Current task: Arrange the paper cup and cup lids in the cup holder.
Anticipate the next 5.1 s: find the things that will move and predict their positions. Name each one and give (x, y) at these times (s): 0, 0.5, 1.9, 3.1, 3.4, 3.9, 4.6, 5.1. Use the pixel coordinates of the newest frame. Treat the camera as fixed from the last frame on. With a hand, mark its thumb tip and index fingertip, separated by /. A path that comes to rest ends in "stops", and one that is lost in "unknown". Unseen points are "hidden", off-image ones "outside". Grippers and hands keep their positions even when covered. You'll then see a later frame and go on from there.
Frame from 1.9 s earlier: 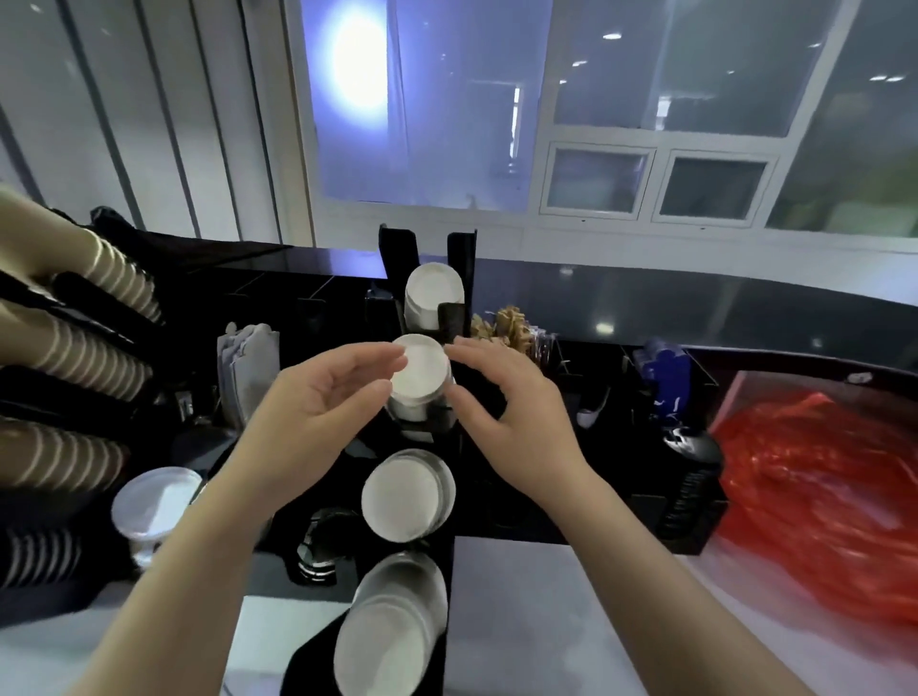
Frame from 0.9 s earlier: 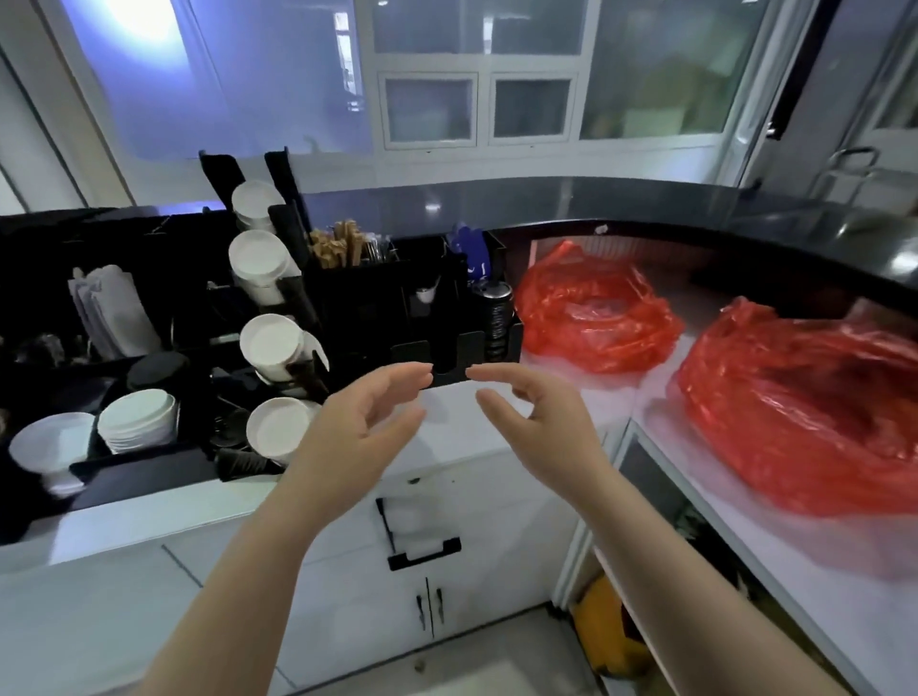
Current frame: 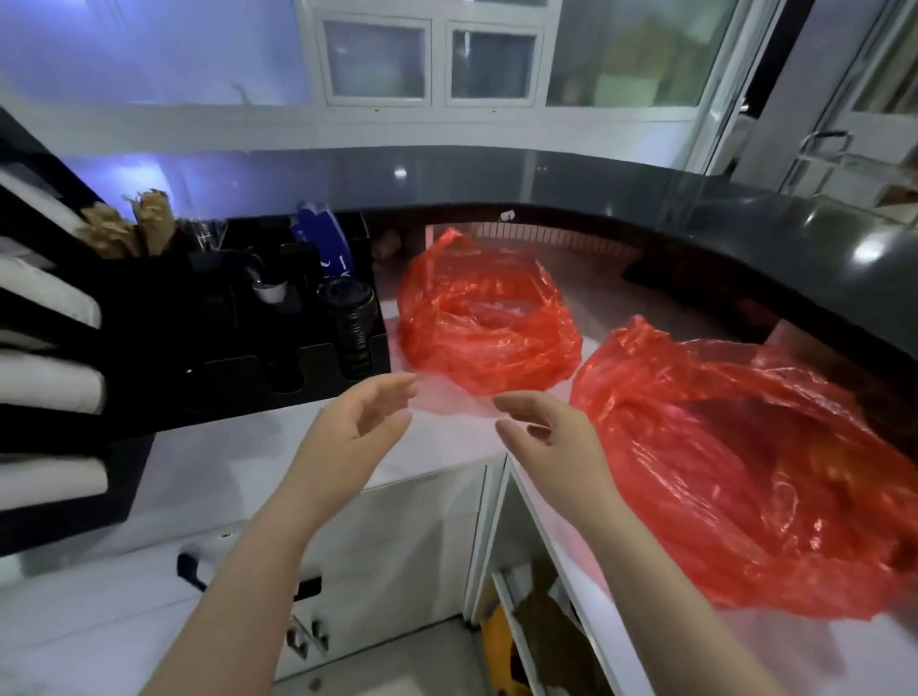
stack of black cup lids: (347, 300) (347, 300) (333, 262) (277, 338) (278, 341) stops
left hand: (405, 416)/(420, 378) (265, 363)/(248, 328) (276, 383)/(247, 334) (262, 444)/(190, 426) (261, 444)/(189, 424) stops
right hand: (498, 420)/(488, 395) (385, 346)/(389, 315) (322, 291)/(317, 235) (271, 382)/(256, 332) (268, 377)/(265, 334) (302, 385)/(269, 346) (335, 352)/(317, 300) (343, 342)/(320, 290)

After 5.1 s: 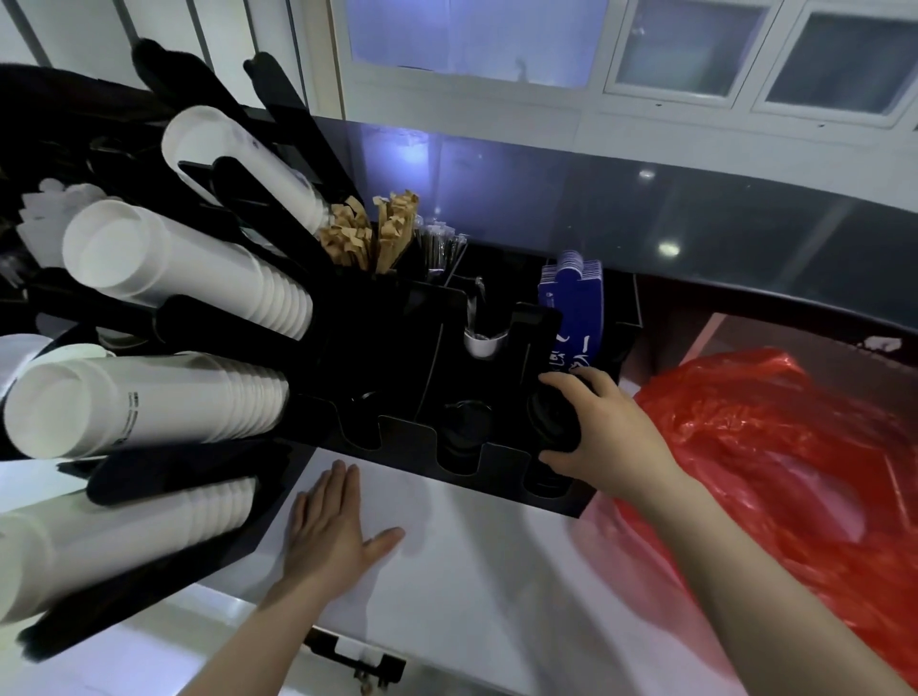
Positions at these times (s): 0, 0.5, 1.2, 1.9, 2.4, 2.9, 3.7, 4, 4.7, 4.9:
stack of black cup lids: (554, 412) (560, 402) (357, 377) (361, 396) (363, 408) stops
stack of black cup lids: hidden hidden (555, 435) (555, 435) (555, 435) (555, 435) (555, 435) (555, 435) (561, 415) (577, 405)
left hand: (397, 527)/(347, 456) (400, 522)/(348, 456) (392, 560)/(348, 456) (394, 557)/(348, 456) (391, 557)/(348, 458) (392, 557)/(353, 457) (492, 514)/(502, 424) (487, 509)/(502, 422) (493, 475)/(489, 411) (494, 470)/(490, 395)
right hand: (544, 458)/(541, 372) (543, 444)/(550, 355) (354, 413)/(352, 337) (341, 443)/(357, 374) (344, 449)/(372, 389) (353, 442)/(360, 383) (545, 472)/(558, 390) (534, 476)/(539, 394) (542, 456)/(556, 375) (550, 442)/(572, 363)

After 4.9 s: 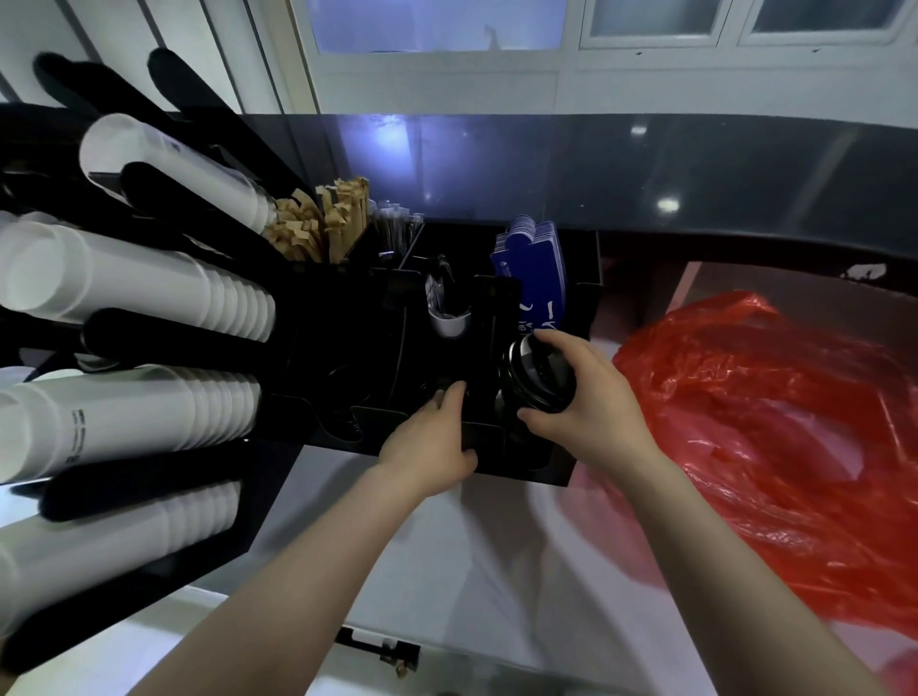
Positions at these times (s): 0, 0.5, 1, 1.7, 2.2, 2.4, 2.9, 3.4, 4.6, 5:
stack of black cup lids: (538, 373) (520, 395) (521, 408) (529, 367) (479, 415) (447, 413) (412, 431) (415, 424) outside outside
stack of black cup lids: hidden hidden hidden (528, 428) (528, 428) (528, 428) (528, 428) (514, 370) outside outside
left hand: (473, 448)/(463, 374) (468, 432)/(460, 370) (457, 444)/(449, 387) (457, 436)/(454, 391) (464, 420)/(454, 401) (436, 421)/(421, 403) (406, 438)/(391, 422) (411, 433)/(396, 415) outside outside
right hand: (521, 414)/(535, 331) (516, 436)/(509, 352) (511, 461)/(508, 366) (515, 413)/(524, 318) (492, 469)/(503, 348) (511, 430)/(511, 376) (521, 448)/(505, 369) (500, 417)/(510, 332) outside outside

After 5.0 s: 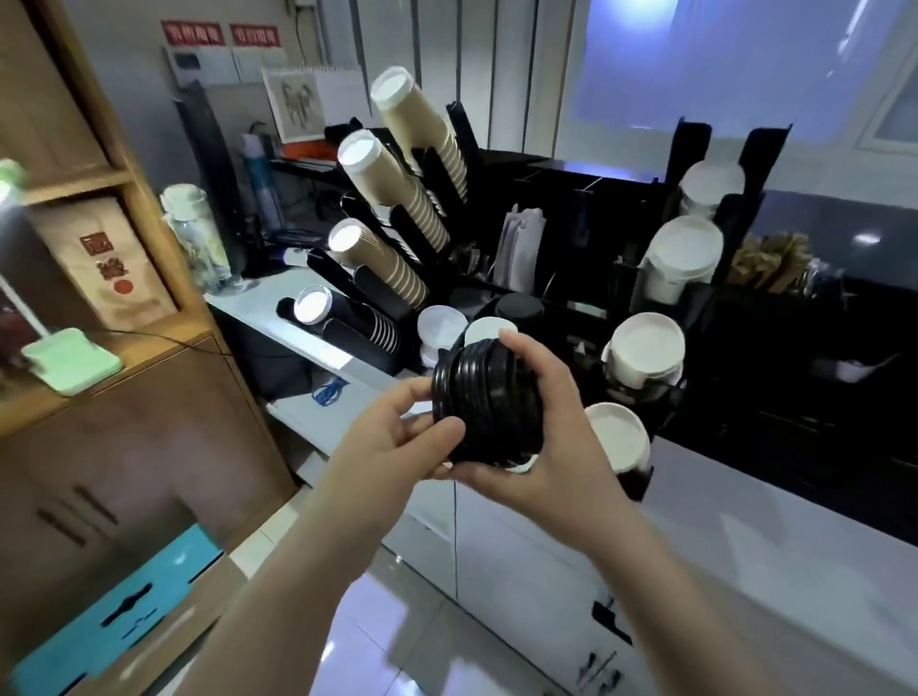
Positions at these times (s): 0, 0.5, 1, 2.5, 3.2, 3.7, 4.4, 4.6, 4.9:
stack of black cup lids: (465, 402) (408, 325) (479, 338) (547, 359) (539, 364) stops
stack of black cup lids: (508, 402) (429, 324) (499, 344) hidden hidden hidden hidden hidden hidden
white cup lid: (442, 326) (442, 326) (442, 326) (442, 326) (442, 326) (442, 326) (434, 323) (434, 322) (441, 293)
left hand: (462, 424)/(474, 397) (404, 333)/(411, 330) (453, 310)/(465, 308) (487, 357)/(509, 332) (487, 358)/(509, 331) (453, 333)/(462, 298) (420, 366)/(430, 322) (418, 370)/(415, 317) (421, 369)/(419, 319)
right hand: (450, 468)/(497, 333) (398, 362)/(423, 280) (465, 364)/(503, 308) (528, 367)/(559, 332) (526, 386)/(542, 356) (520, 359)/(525, 337) (433, 339)/(440, 338) (434, 334)/(441, 340) (453, 298)/(456, 281)

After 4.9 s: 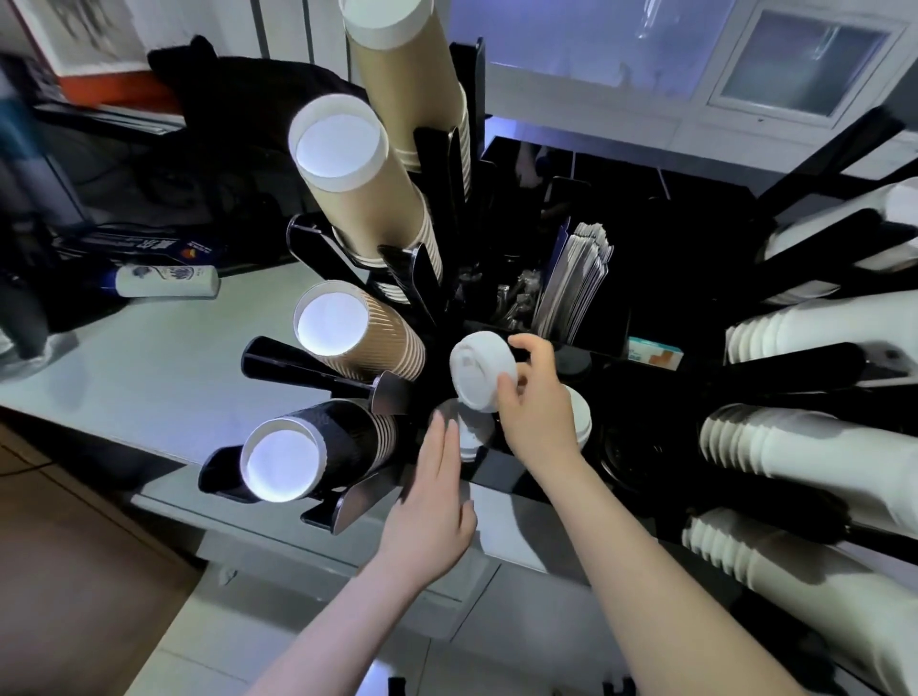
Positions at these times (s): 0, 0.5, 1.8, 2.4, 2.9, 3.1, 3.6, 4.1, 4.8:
white cup lid: (483, 370) (468, 389) (464, 418) (464, 418) (464, 418) (464, 418) (464, 418) hidden hidden
stack of white cup lids: (572, 416) (572, 416) (572, 416) (572, 416) (543, 410) (555, 399) (489, 392) (460, 403) (466, 408)
left hand: (471, 491)/(450, 412) (470, 469)/(440, 399) (473, 460)/(485, 407) (483, 469)/(491, 423) (462, 477)/(464, 420) (459, 472)/(460, 415) (460, 491)/(453, 415) (449, 494)/(428, 418) (471, 485)/(458, 405)
right hand: (503, 376)/(504, 348) (497, 387)/(495, 360) (520, 414)/(519, 384) (537, 449)/(533, 395) (528, 440)/(544, 393) (534, 427)/(556, 382) (472, 424)/(491, 374) (444, 432)/(455, 386) (494, 422)/(482, 391)

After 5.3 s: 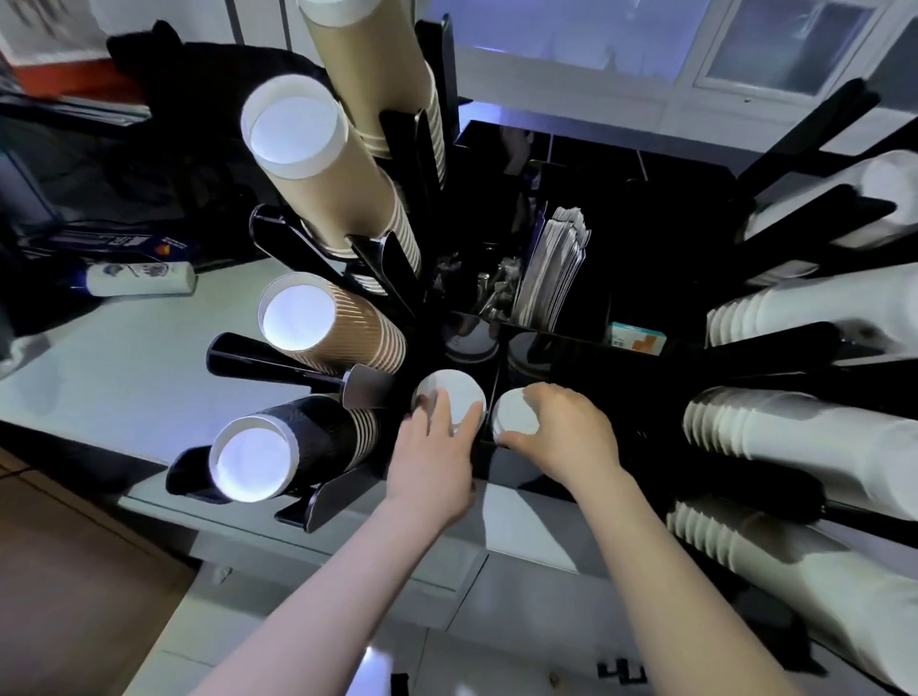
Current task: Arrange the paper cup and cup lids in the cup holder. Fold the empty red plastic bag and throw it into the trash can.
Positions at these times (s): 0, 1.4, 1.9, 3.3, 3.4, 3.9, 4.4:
left hand: (472, 465)/(478, 391) (530, 485)/(537, 408) (558, 525)/(558, 440) outside outside outside outside
right hand: (497, 432)/(527, 394) (575, 464)/(612, 419) (586, 496)/(596, 444) unknown

